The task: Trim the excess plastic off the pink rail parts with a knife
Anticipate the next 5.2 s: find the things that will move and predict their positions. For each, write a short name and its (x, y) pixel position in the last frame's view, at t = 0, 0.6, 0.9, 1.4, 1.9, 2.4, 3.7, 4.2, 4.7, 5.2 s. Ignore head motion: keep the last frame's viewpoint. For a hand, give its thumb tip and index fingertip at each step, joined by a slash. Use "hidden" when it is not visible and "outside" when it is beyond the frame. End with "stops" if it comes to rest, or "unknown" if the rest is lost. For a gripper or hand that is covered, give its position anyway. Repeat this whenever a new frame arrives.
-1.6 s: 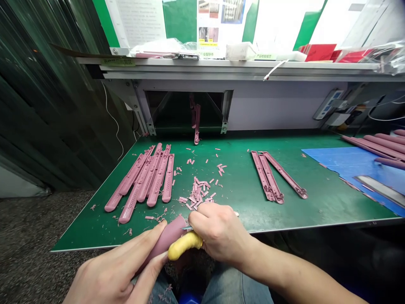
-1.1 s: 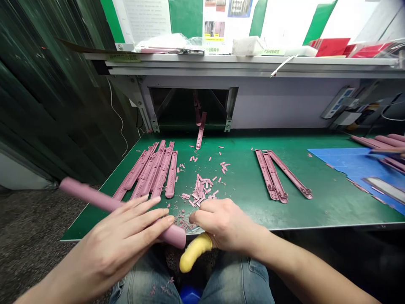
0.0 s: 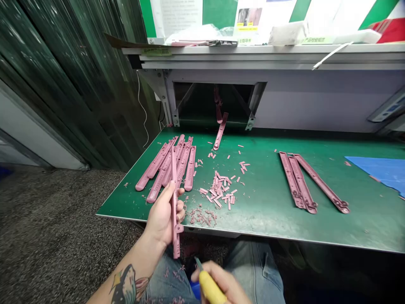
small trimming knife: (199, 267) (198, 261) (198, 236) (213, 234) (233, 190) (217, 134) (227, 192) (242, 203) (253, 217) (248, 205)
pink plastic rail: (175, 203) (186, 201) (187, 199) (192, 192) (215, 188) (265, 175) stops
pink plastic rail: (221, 131) (221, 131) (221, 131) (221, 131) (221, 131) (223, 130) (192, 216) (199, 218) (195, 218) (149, 186)
left hand: (176, 181)/(183, 191) (185, 179)/(190, 182) (185, 178)/(196, 174) (198, 175)/(196, 171) (228, 172)/(219, 164) (241, 185)/(239, 179) (203, 207)/(202, 211) (209, 219)/(207, 236) (201, 220)/(199, 203) (167, 204)/(198, 192)
right hand: (198, 303)/(191, 286) (191, 280)/(207, 261) (189, 276)/(206, 247) (221, 246)/(212, 227) (243, 198)/(237, 185) (216, 135)/(217, 133) (229, 201)/(223, 190) (234, 214)/(227, 203) (248, 197)/(235, 219) (214, 210)/(226, 206)

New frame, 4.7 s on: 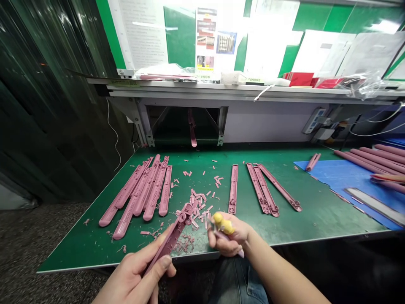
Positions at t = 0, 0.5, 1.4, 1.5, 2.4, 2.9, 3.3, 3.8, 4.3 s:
small trimming knife: (220, 235) (215, 224) (208, 208) (207, 205) (194, 200) (189, 198) (164, 272) (192, 205) (184, 230)
pink plastic rail: (165, 249) (109, 225) (157, 250) (164, 253) (161, 245) (170, 255) (163, 262) (168, 256) (166, 255)
left hand: (169, 251)/(171, 230) (133, 239)/(164, 221) unknown
right hand: (214, 216)/(206, 240) (185, 235)/(197, 228) (195, 222)/(190, 213) (202, 215)/(194, 217) outside (179, 211)/(191, 202) (164, 293)/(178, 278) (178, 224)/(191, 209) (177, 240)/(189, 241)

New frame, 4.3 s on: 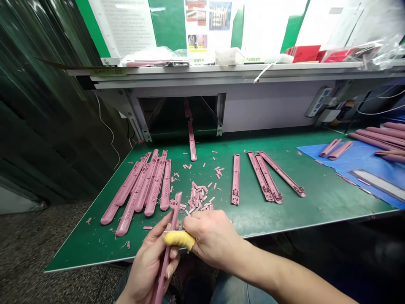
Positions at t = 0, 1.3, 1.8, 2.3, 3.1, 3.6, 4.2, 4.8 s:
small trimming knife: (184, 225) (172, 271) (191, 236) (208, 236) (187, 243) (189, 233) (190, 229) (187, 245)
pink plastic rail: (167, 252) hidden hidden (139, 229) (110, 220) (117, 245) (126, 276) (117, 217)
right hand: (177, 236)/(190, 235) (178, 274)/(183, 273) (197, 247)/(191, 248) (180, 254)/(184, 256) (184, 245)/(198, 246) (188, 241)/(197, 246) (178, 246)/(190, 236) (186, 250)/(197, 240)

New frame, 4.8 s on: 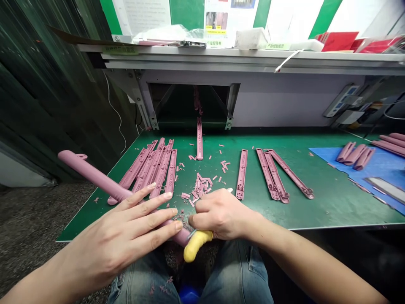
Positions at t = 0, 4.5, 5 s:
small trimming knife: (192, 233) (200, 191) (192, 189)
pink plastic rail: (199, 138) (158, 227) (177, 237)
left hand: (146, 233)/(180, 229) (163, 218)/(163, 207) (180, 219)/(182, 216)
right hand: (192, 238)/(202, 230) (202, 202)/(189, 189) (191, 197)/(201, 198)

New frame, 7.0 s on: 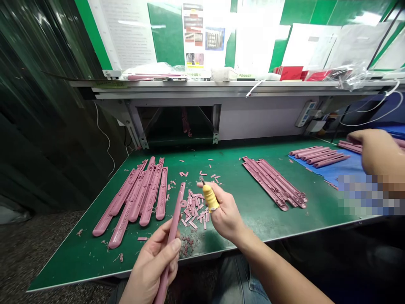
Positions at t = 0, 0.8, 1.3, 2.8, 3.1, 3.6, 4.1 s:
small trimming knife: (203, 182) (167, 259) (182, 215) (185, 237) (163, 284) (180, 241) (194, 254)
pink plastic rail: (171, 241) (162, 261) (150, 254) (135, 257) (79, 236) (56, 247) (124, 234)
left hand: (176, 233)/(176, 220) (171, 213)/(168, 205) (159, 209)/(160, 205) (125, 217)/(137, 211) (103, 256)/(104, 224) (24, 257)/(50, 211) (149, 243)/(133, 211)
right hand: (204, 196)/(197, 189) (167, 271)/(180, 263) (187, 225)/(178, 227) (185, 252)/(175, 240) (169, 292)/(166, 296) (186, 252)/(179, 256) (171, 275)/(178, 277)

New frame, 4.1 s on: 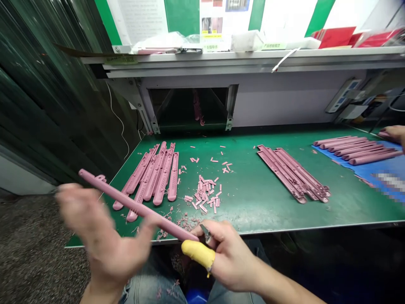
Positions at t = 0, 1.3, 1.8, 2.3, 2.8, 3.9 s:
small trimming knife: (206, 234) (196, 224) (195, 229) (193, 239) hidden (195, 275)
pink plastic rail: (139, 209) (148, 255) (160, 250) (130, 194) (154, 217) (161, 207)
left hand: (163, 219)/(147, 187) (164, 259)/(179, 225) (171, 255)/(176, 220) (148, 238)/(184, 231) (160, 205)/(161, 210) (159, 190)/(168, 183)
right hand: (184, 250)/(191, 252) (191, 227)/(202, 229) (194, 223)/(205, 233) (187, 249)/(203, 240) (194, 233)/(199, 239) outside

